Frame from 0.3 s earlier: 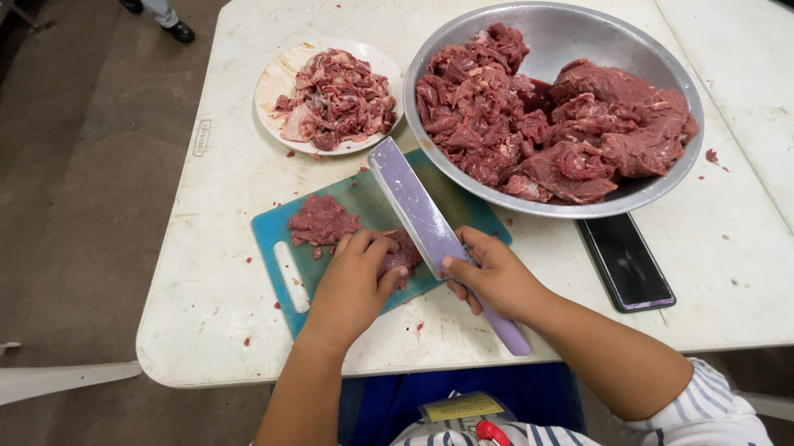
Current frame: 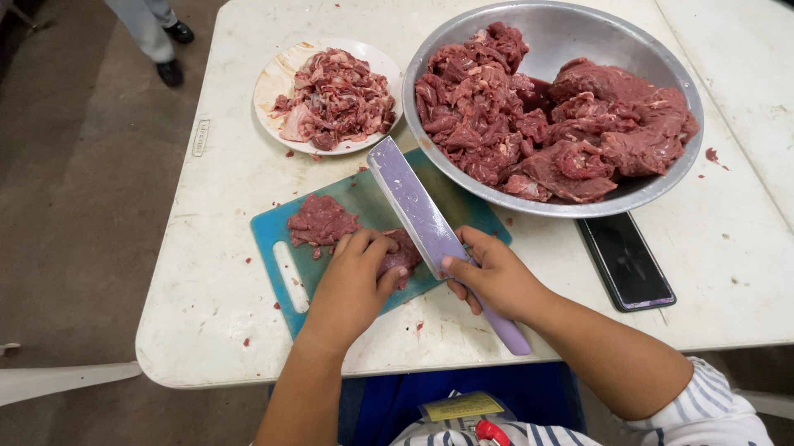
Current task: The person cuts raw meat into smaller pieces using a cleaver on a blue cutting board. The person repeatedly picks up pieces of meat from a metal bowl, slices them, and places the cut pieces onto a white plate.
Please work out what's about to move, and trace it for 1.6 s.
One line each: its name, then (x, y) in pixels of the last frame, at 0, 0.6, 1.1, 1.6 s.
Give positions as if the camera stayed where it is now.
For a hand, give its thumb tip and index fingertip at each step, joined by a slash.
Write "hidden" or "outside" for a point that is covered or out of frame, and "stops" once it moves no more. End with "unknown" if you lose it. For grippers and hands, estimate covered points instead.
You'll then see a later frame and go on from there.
purple cleaver: (437, 238) (437, 237) (438, 236) (441, 217)
right hand: (446, 265)/(441, 262) (446, 264)/(442, 263) (444, 264)/(442, 262) (456, 239)/(447, 240)

